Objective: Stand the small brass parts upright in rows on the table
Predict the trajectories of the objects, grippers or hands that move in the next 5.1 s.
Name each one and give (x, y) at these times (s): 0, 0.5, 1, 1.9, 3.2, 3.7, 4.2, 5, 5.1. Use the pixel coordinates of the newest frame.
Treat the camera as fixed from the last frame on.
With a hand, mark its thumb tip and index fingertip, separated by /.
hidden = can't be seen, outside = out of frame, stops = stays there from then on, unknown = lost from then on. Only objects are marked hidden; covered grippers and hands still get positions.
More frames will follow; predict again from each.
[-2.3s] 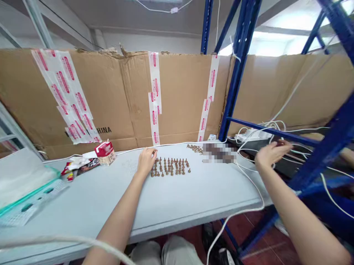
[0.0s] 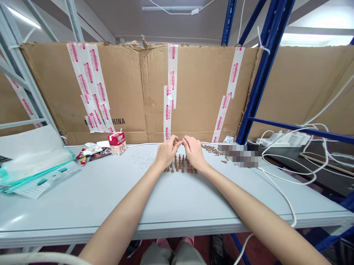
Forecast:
small brass screw: (182, 141) (176, 143) (168, 141) (167, 142) (170, 142) (168, 143) stops
left hand: (181, 142)/(179, 143) (175, 142)/(174, 151) (168, 142)/(166, 150) (168, 142)/(165, 151) (170, 143)/(167, 151) stops
right hand: (183, 139)/(182, 146) (200, 136)/(197, 136) (248, 166)/(255, 153) (260, 168)/(257, 154) unknown

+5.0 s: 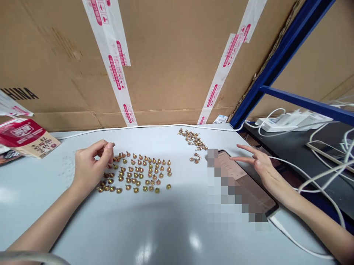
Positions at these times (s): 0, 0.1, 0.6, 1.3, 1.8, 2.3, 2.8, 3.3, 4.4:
small brass screw: (113, 144) (114, 145) (115, 145) (116, 145) (116, 145) (116, 145) (119, 145) (125, 155) (131, 153)
left hand: (112, 146)/(110, 160) (113, 146)/(110, 160) (114, 147)/(111, 160) (116, 147)/(112, 159) (116, 147)/(113, 160) (115, 147)/(112, 159) (118, 148)/(115, 158) (123, 165)/(130, 160) (131, 160)/(130, 147)
right hand: (256, 161)/(235, 154) (252, 162)/(232, 156) (254, 161)/(233, 161) (252, 167)/(230, 161) (253, 166)/(233, 160) (257, 162)/(244, 171) (256, 197)/(267, 159) (228, 189)/(252, 156) (124, 162)/(132, 157)

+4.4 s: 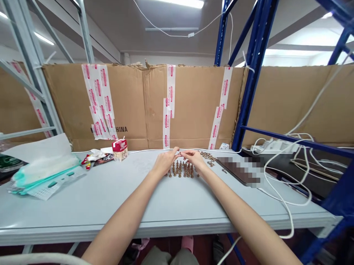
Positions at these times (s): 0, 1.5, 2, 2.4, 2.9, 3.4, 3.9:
small brass screw: (180, 152) (183, 150) (183, 151) (190, 152) (200, 165) (197, 176) (197, 175)
left hand: (181, 156)/(177, 152) (176, 150)/(177, 152) (168, 149)/(169, 145) (166, 149)/(167, 149) (150, 166)/(152, 163) (148, 173)/(149, 172) (150, 172)/(150, 172)
right hand: (181, 153)/(181, 155) (185, 150)/(183, 147) (183, 150)/(184, 148) (191, 149)/(188, 150) (201, 164)/(200, 162) (198, 172)/(199, 173) (198, 173)/(198, 173)

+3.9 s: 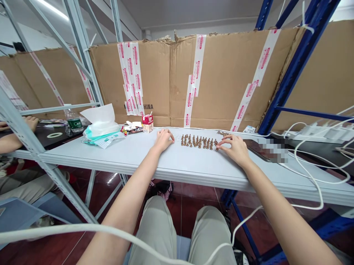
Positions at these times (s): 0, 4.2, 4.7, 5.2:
small brass screw: hidden (181, 133) (181, 136) (190, 128)
right hand: (218, 145)/(218, 146) (183, 132)/(183, 133) (183, 135)/(183, 137) (192, 127)/(191, 131)

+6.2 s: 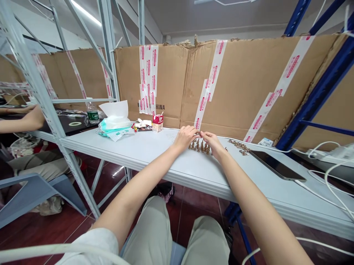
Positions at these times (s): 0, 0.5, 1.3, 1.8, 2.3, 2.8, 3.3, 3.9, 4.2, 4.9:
left hand: (200, 136)/(198, 134) (199, 133)/(196, 134) (200, 134)/(197, 133) (197, 133)/(196, 135) (199, 133)/(196, 135) (200, 136)/(198, 135) (200, 135)/(198, 136) (197, 132)/(194, 139) (195, 133)/(195, 138) (176, 123)/(177, 124)

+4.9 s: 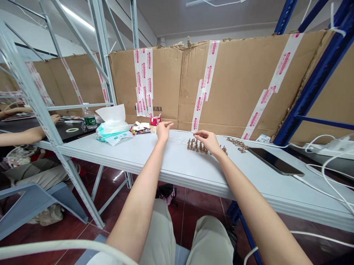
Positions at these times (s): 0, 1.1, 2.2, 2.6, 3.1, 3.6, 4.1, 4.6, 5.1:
small brass screw: (194, 134) (189, 144) hidden hidden hidden hidden hidden hidden hidden
small brass screw: hidden hidden hidden (241, 151) (202, 130) (195, 132) stops
left hand: (174, 124)/(175, 125) (168, 136)/(169, 135) (179, 137)/(179, 138) (181, 138)/(180, 140) (196, 137)/(197, 131) (195, 136)/(194, 136) (196, 135)/(195, 134) (197, 136)/(194, 136) (196, 136)/(193, 137)
right hand: (196, 136)/(194, 136) (190, 145)/(189, 146) (227, 134)/(227, 134) (241, 151)/(242, 151) (204, 133)/(204, 129) (197, 134)/(197, 132) (198, 130)/(200, 139) stops

